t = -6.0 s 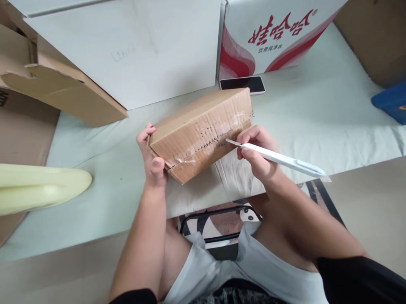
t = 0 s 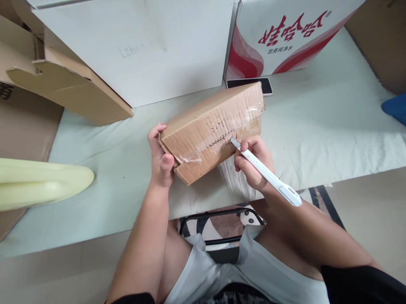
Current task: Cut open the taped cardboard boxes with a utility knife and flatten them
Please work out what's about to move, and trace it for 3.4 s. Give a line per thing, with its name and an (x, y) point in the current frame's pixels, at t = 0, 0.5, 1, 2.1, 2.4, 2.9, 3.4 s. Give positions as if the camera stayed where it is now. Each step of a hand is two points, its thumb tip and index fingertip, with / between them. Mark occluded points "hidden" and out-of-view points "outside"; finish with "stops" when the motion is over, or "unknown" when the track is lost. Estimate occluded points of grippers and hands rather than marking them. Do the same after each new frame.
white utility knife: (267, 173) (268, 174) (271, 178) (297, 182) (298, 174) (277, 165) (262, 169)
right hand: (236, 158)/(241, 153) (236, 158)/(242, 153) (241, 165)/(244, 157) (284, 156)/(273, 152) (280, 139)/(272, 145) (252, 145)/(270, 141) (240, 148)/(250, 143)

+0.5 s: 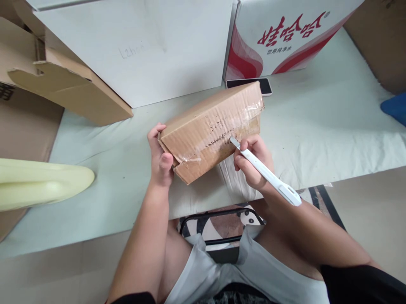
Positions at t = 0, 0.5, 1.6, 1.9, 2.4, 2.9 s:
white utility knife: (267, 173) (270, 177) (295, 181) (296, 173) (276, 164) (261, 169)
right hand: (235, 157)/(242, 153) (241, 165)/(243, 156) (282, 155)/(272, 152) (278, 138)/(271, 145) (251, 145)/(269, 141) (239, 147)/(250, 143)

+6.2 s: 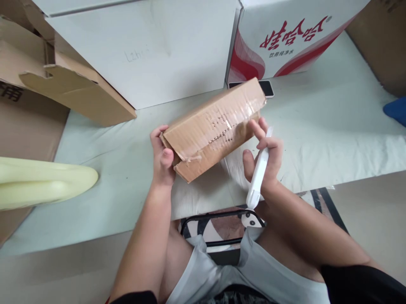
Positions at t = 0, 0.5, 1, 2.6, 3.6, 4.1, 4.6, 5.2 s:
small brown taped cardboard box: (213, 130) (200, 120) (202, 128) (220, 148) (219, 149) (215, 146) (209, 136) (208, 136)
white utility knife: (259, 170) (247, 173) (260, 161) (300, 162) (298, 152) (308, 163) (292, 166) (294, 166)
right hand: (242, 152)/(255, 150) (230, 155)/(240, 148) (244, 144)/(258, 137) (280, 137)/(279, 135) (271, 135)/(278, 128) (285, 128)/(284, 133) (271, 140)/(284, 138) (273, 135)/(276, 137)

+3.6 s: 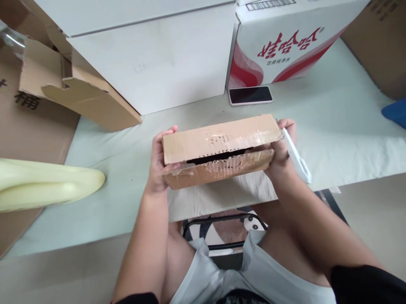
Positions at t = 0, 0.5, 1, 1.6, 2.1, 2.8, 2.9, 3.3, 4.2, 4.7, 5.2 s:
small brown taped cardboard box: (219, 152) (216, 149) (210, 140) (209, 139) (211, 138) (211, 138) (212, 138) (209, 139) (211, 139) stops
white utility knife: (295, 154) (305, 164) (289, 167) (291, 167) (292, 165) (293, 165) (293, 165) (290, 163) stops
right hand: (269, 138)/(276, 131) (282, 132)/(282, 136) (269, 142)/(281, 140) (270, 138)/(274, 140) (269, 135)/(273, 139) stops

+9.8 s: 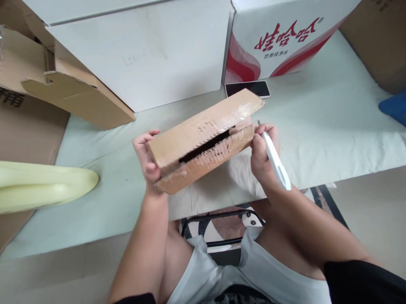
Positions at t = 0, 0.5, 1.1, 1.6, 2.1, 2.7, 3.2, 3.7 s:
small brown taped cardboard box: (203, 143) (199, 146) (205, 135) (211, 131) (212, 131) (144, 97) (185, 123) (186, 127)
white utility knife: (275, 158) (274, 167) (288, 163) (308, 175) (325, 186) (292, 170) (240, 175) (239, 166)
left hand: (155, 162)/(150, 143) (151, 148)/(146, 138) (160, 157)/(133, 136) (171, 174)/(156, 146) unknown
right hand: (252, 133)/(257, 136) (250, 144)/(258, 143) (259, 131)/(272, 138) (276, 138)/(292, 145) (293, 139)/(302, 144) (258, 131)/(267, 136) (213, 174)/(229, 151) (217, 160)/(241, 143)

